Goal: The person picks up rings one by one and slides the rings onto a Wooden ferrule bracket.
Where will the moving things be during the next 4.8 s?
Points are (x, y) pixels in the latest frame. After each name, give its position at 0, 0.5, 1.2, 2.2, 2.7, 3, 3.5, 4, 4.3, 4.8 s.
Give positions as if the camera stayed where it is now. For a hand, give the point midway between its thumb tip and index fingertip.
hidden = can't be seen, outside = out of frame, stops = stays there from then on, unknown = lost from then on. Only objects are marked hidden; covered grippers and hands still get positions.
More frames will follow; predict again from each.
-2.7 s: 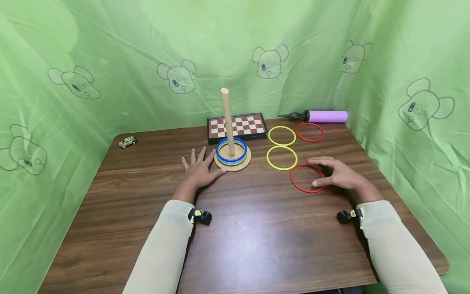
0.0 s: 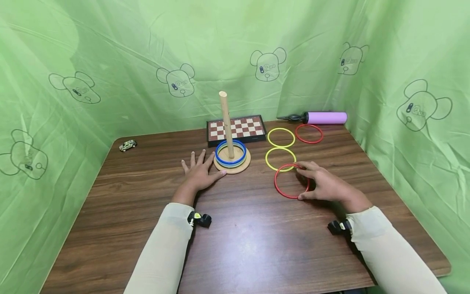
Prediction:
red plastic ring: (292, 181) (290, 180) (282, 163) (261, 139) (254, 119) (251, 109) (234, 99) (231, 126) (234, 134) (232, 147)
right hand: (297, 185) (294, 183) (285, 167) (261, 142) (253, 122) (251, 109) (234, 100) (231, 124) (233, 135) (232, 146)

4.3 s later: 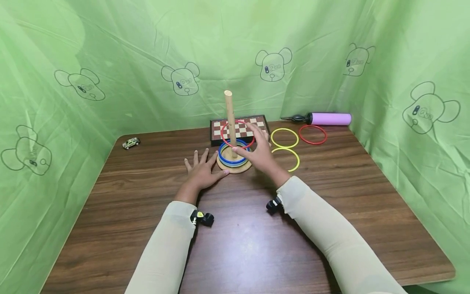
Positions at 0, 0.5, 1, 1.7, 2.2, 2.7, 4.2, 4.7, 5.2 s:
red plastic ring: (238, 134) (235, 147) (234, 150) stops
right hand: (237, 135) (236, 145) (233, 149) (234, 151) (234, 152) (236, 151) (295, 132) (309, 133) (311, 134)

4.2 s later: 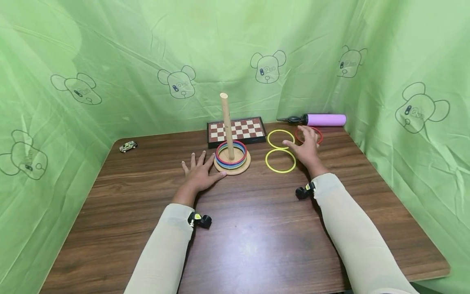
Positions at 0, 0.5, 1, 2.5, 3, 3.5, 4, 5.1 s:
red plastic ring: (309, 136) (309, 136) (309, 136) (308, 138) (303, 130) (287, 123) (265, 109) (228, 129)
right hand: (291, 133) (305, 134) (307, 135) (306, 136) (300, 130) (284, 124) (262, 109) (227, 127)

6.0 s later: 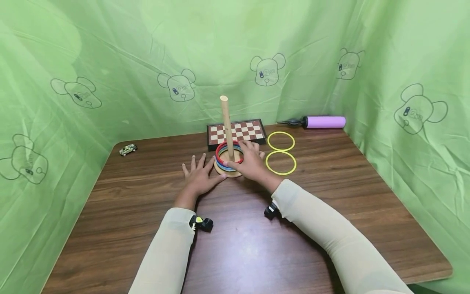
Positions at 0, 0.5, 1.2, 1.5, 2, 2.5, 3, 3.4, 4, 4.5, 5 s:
yellow plastic ring: (281, 163) (281, 163) (281, 163) (281, 163) (281, 163) (281, 163) (280, 163) (279, 159) (272, 141) (268, 116) (251, 100)
right hand: (230, 151) (229, 154) (248, 151) (263, 151) (279, 153) (280, 162) (279, 166) (277, 161) (269, 142) (264, 115) (248, 97)

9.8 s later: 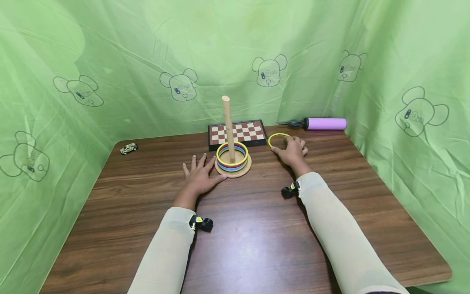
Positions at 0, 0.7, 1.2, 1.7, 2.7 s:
yellow plastic ring: (281, 143) (283, 139) (280, 129) (271, 117) (257, 86)
right hand: (278, 143) (280, 137) (276, 129) (267, 117) (253, 87)

